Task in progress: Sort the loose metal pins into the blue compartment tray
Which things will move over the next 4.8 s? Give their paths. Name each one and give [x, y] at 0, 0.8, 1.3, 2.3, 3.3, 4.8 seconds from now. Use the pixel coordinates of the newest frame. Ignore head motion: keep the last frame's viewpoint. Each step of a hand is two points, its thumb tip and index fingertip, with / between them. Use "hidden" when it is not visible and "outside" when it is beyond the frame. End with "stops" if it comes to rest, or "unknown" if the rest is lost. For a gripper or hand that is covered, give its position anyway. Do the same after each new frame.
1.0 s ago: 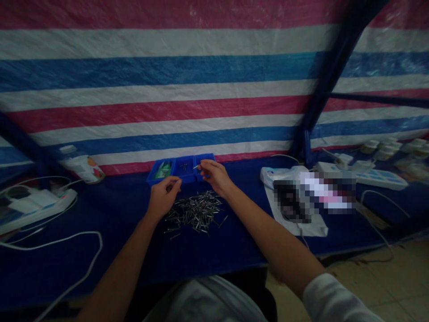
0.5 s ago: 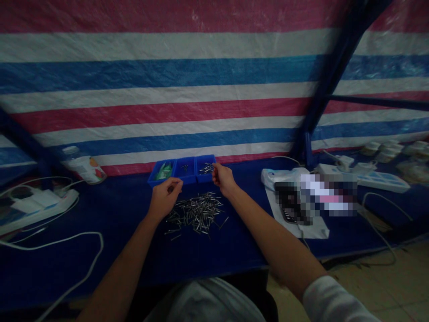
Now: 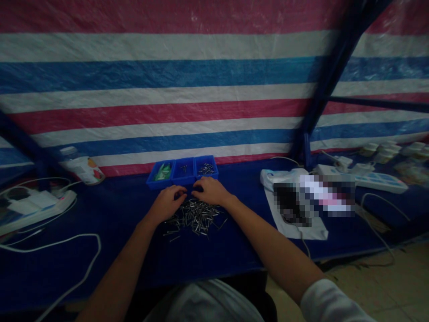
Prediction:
right hand: [192, 191]/[192, 187] [193, 196]/[192, 198] [193, 197]/[191, 199] [195, 193]/[193, 195] [191, 192]/[183, 189] [202, 171]/[202, 173]

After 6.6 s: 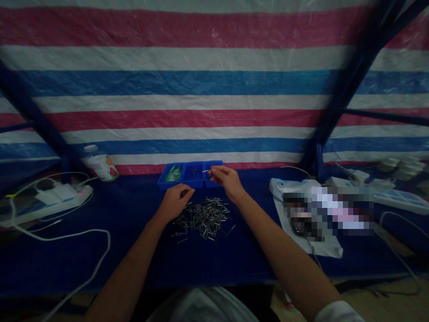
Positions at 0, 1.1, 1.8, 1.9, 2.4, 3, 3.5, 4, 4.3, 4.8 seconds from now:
silver metal pin: [206, 172] [222, 173] hidden hidden hidden hidden hidden hidden hidden hidden
silver metal pin: hidden hidden [196, 191] [197, 191] [195, 188] [201, 182] [223, 171] [222, 174] hidden hidden
left hand: [194, 189]/[192, 195] [188, 202]/[194, 200] [198, 194]/[196, 192] [198, 194]/[195, 191] [192, 187]/[191, 185] [189, 185]/[189, 185] [190, 189]/[191, 190] [185, 197]/[186, 198] [182, 198]/[185, 198] [188, 189]/[188, 192]
right hand: [211, 169]/[209, 169] [225, 168]/[222, 171] [197, 189]/[200, 198] [197, 188]/[200, 196] [199, 187]/[198, 187] [201, 180]/[200, 175] [225, 168]/[227, 173] [227, 165]/[223, 169] [220, 169]/[218, 173] [196, 193]/[194, 186]

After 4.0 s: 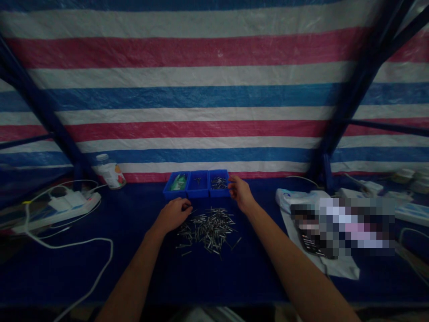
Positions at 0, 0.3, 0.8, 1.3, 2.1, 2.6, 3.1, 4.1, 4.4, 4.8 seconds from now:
silver metal pin: hidden hidden hidden [198, 196] [222, 184] hidden hidden hidden hidden hidden
left hand: [190, 207]/[191, 208] [187, 207]/[190, 208] [193, 199]/[193, 201] [199, 201]/[194, 195] [197, 205]/[196, 203] [196, 206]/[198, 205] [202, 200]/[199, 198] [204, 208]/[204, 206] [204, 214]/[207, 213] [203, 214]/[206, 212]
right hand: [232, 175]/[228, 179] [225, 179]/[224, 182] [201, 203]/[199, 196] [201, 199]/[195, 194] [223, 177]/[222, 182] [207, 195]/[204, 194] [202, 197]/[205, 205] [208, 205]/[206, 205] [208, 213]/[204, 214] [207, 214]/[204, 214]

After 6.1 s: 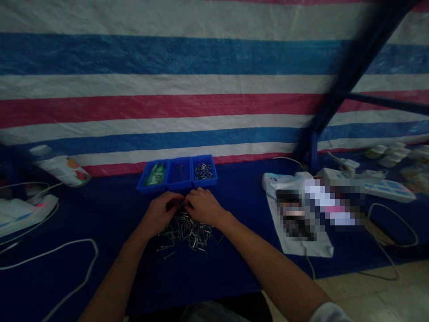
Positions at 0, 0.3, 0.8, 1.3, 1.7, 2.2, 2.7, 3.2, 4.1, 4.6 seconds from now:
silver metal pin: hidden hidden hidden [189, 182] [210, 169] hidden hidden hidden hidden hidden
left hand: [180, 203]/[184, 198] [179, 199]/[178, 194] [176, 196]/[172, 192] [175, 193]/[175, 193] [177, 195]/[178, 195] [180, 205]/[184, 200] [179, 205]/[186, 201] [179, 201]/[185, 198] [174, 197]/[174, 208] [161, 193]/[170, 200]
right hand: [187, 204]/[188, 206] [185, 205]/[186, 203] [179, 201]/[179, 201] [190, 177]/[189, 171] [210, 166]/[212, 178] [201, 176]/[199, 180] [186, 207]/[184, 204] [188, 206]/[186, 207] [179, 202]/[170, 198] [195, 180]/[197, 175]

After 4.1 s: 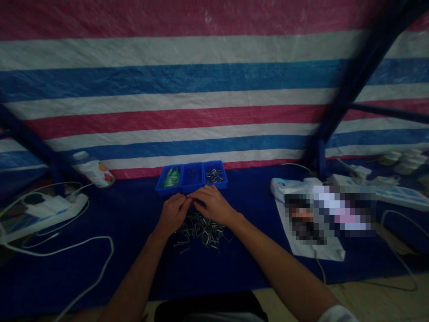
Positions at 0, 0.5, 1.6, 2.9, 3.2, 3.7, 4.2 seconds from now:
silver metal pin: hidden hidden hidden [198, 200] [193, 196] [194, 201] [215, 176]
left hand: [190, 198]/[189, 208] [179, 193]/[185, 200] [190, 201]/[194, 201] [197, 200]/[199, 200] [195, 198]/[193, 202] [195, 201]/[190, 204] [191, 198]/[188, 197]
right hand: [194, 202]/[186, 198] [209, 182]/[210, 178] [211, 197]/[208, 200] [201, 204]/[198, 203] [197, 202]/[191, 195] [195, 202]/[193, 205] [215, 175]/[217, 183]

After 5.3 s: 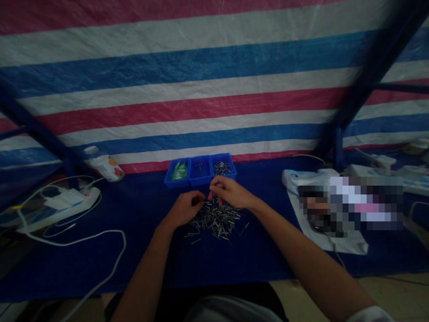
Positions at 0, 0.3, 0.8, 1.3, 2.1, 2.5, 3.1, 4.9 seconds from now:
silver metal pin: [212, 191] [214, 181] [222, 165] [226, 167] hidden hidden hidden hidden
silver metal pin: hidden hidden hidden hidden hidden hidden [206, 196] [207, 186]
right hand: [209, 188]/[210, 190] [212, 179]/[215, 181] [222, 165]/[224, 178] [227, 165]/[228, 173] [210, 202]/[210, 203] [210, 202]/[208, 203] [210, 196]/[209, 197] [209, 182]/[211, 186]

